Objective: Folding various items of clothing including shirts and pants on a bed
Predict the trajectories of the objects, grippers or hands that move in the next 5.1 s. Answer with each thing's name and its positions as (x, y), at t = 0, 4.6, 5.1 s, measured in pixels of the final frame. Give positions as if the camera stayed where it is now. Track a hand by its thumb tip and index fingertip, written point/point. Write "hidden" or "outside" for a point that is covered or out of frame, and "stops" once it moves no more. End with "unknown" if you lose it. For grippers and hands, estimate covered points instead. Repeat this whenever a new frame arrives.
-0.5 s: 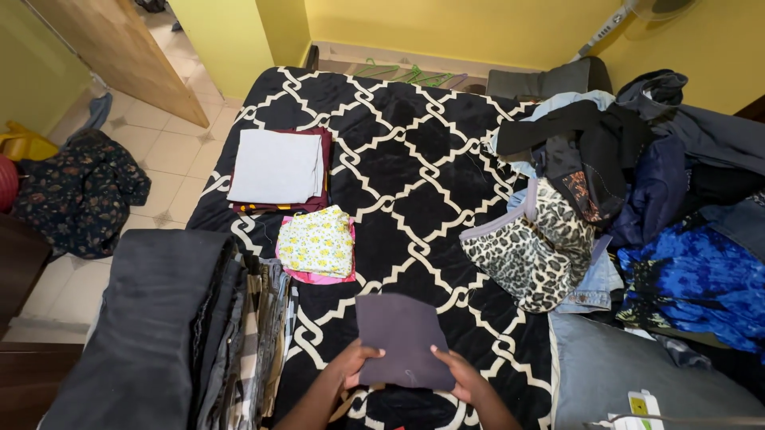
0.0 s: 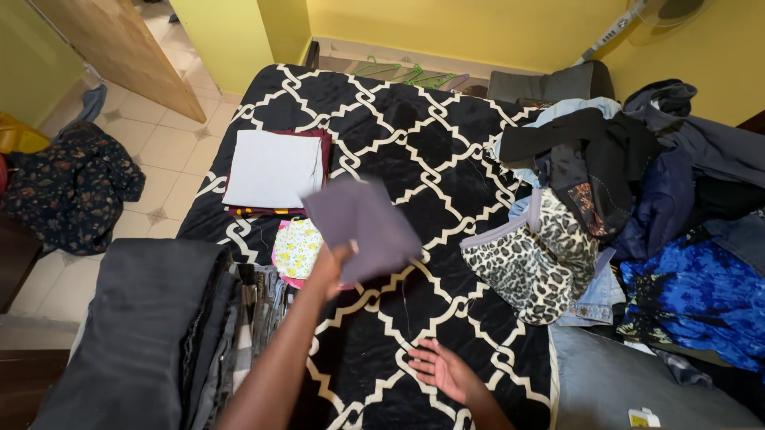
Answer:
folded dark purple garment: (361, 229) (284, 161) (284, 161)
blue denim shorts: (741, 235) outside outside
right hand: (436, 341)/(417, 342) outside outside

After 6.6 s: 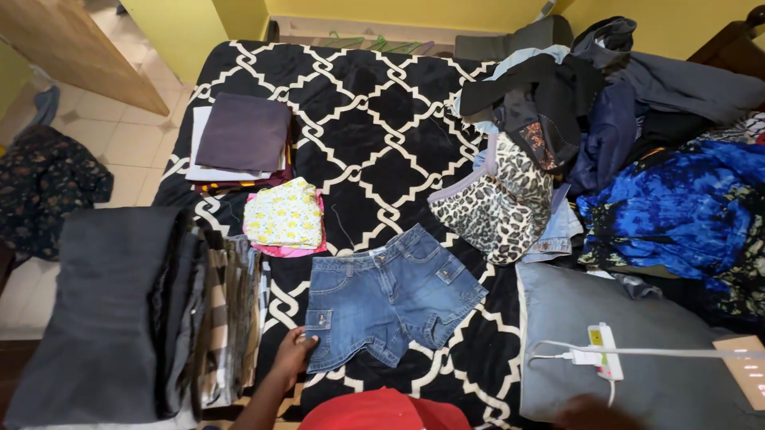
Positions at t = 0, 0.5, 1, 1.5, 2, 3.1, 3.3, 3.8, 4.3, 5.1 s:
blue denim shorts: (390, 299) (380, 301) (381, 301) (391, 289) (387, 301) (396, 309) (395, 303) (429, 234) (409, 282) (388, 285)
left hand: (315, 337)/(310, 329) (314, 327)/(314, 304) (315, 321)/(312, 293) (310, 280)/(309, 250) (312, 301)/(311, 288) (352, 255)/(348, 249) (353, 255)/(346, 254) (378, 244)/(359, 249) (374, 281)/(387, 270) (314, 330)/(324, 338)
right hand: (556, 422)/(556, 423) (452, 289)/(471, 271) (468, 300)/(470, 302) (501, 275)/(504, 270) (479, 331)/(476, 337) (444, 265)/(444, 265) (456, 264)/(453, 263) (456, 236)/(462, 226) (423, 271)/(425, 248) (399, 398)/(393, 397)

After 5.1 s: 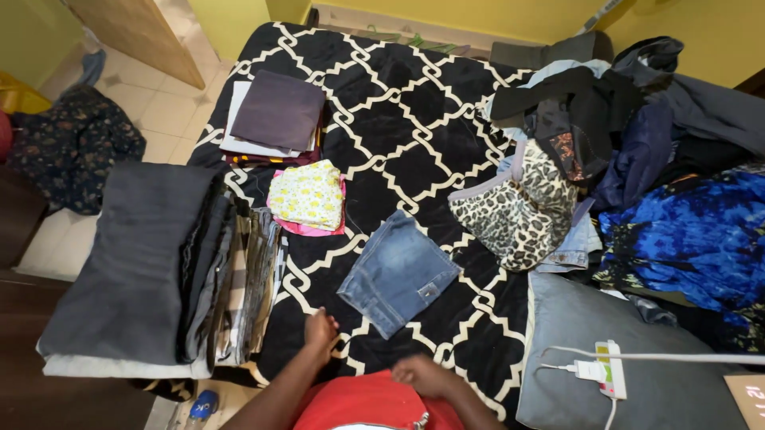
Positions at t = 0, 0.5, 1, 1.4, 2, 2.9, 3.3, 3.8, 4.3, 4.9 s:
blue denim shorts: (398, 274) (401, 272) (372, 296) (370, 294) (369, 295) (371, 294) (390, 297) (415, 288) (413, 291) (392, 314)
left hand: (322, 308)/(330, 317) (371, 296)/(365, 303) (326, 322)/(318, 334) (337, 321)/(332, 311) (334, 322)/(332, 311) (342, 323)/(332, 312) (350, 298)/(345, 285) (420, 298)/(406, 274) (397, 310)/(388, 301) (384, 317)/(389, 305)
right hand: (397, 383)/(392, 381) (404, 345)/(393, 345) (411, 315)/(405, 312) (419, 299)/(428, 283) (405, 281)/(408, 281) (413, 279)/(414, 272) (444, 293)/(449, 289) (446, 295)/(423, 292) (429, 303)/(431, 297) (414, 318)/(411, 310)

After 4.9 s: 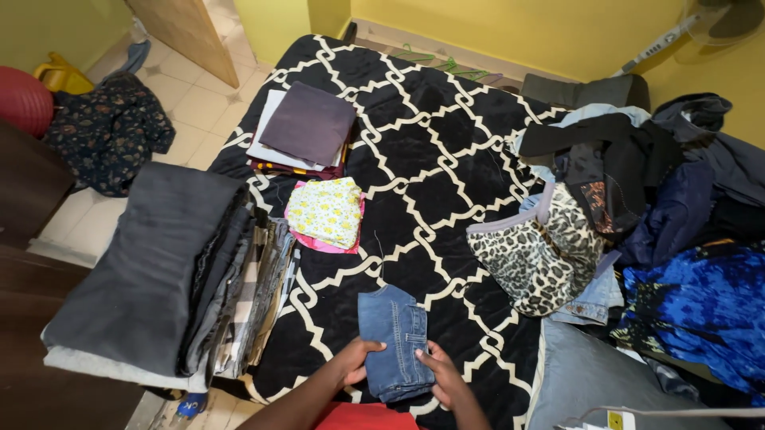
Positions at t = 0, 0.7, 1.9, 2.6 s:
blue denim shorts: (394, 343) (378, 325) (328, 205) (327, 209)
left hand: (387, 346)/(393, 333) (361, 308)/(368, 306) (314, 216)/(313, 211) (355, 224)/(326, 197)
right hand: (417, 350)/(414, 341) (414, 329)/(408, 326) (437, 369)/(436, 363) (442, 381)/(440, 377)

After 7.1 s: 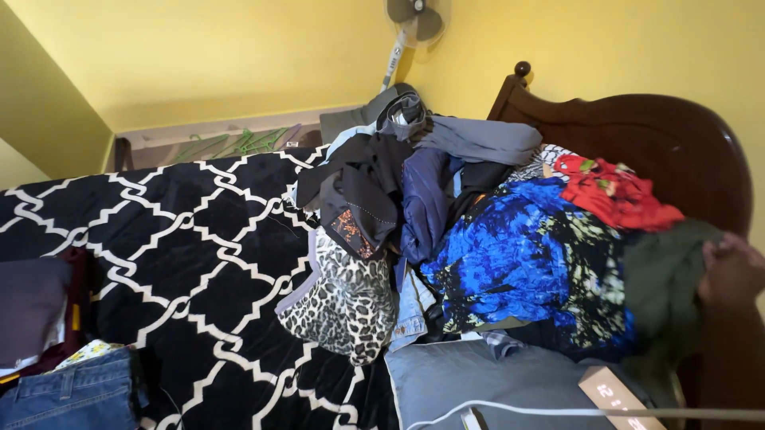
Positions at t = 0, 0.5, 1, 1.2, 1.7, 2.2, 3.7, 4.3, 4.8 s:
olive green collared shirt: (667, 293) (646, 216) (413, 294) outside outside outside outside outside outside
right hand: (724, 245)/(727, 233) outside outside (137, 393)/outside outside unknown

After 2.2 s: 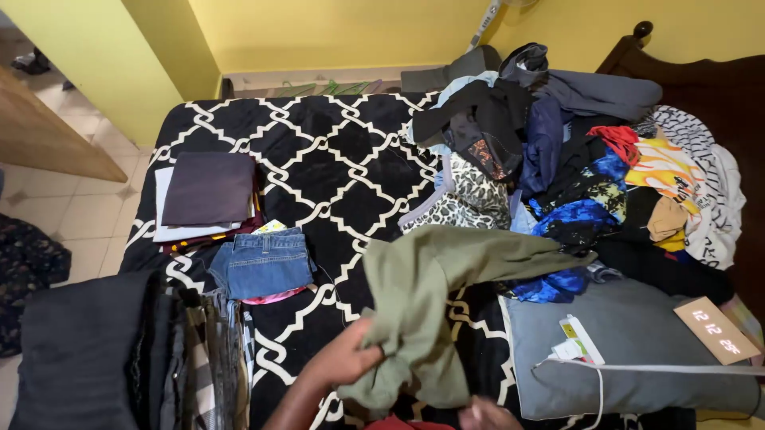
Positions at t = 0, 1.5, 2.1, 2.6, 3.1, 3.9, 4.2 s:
olive green collared shirt: (418, 311) (383, 364) (399, 338) (422, 347) (481, 306) (414, 327) (412, 323)
left hand: (386, 351)/(405, 331) (376, 300)/(376, 298) (323, 289)/(327, 280) (327, 327)/(316, 331) (370, 327)/(339, 327) (324, 311)/(336, 282) (342, 291)/(335, 287)

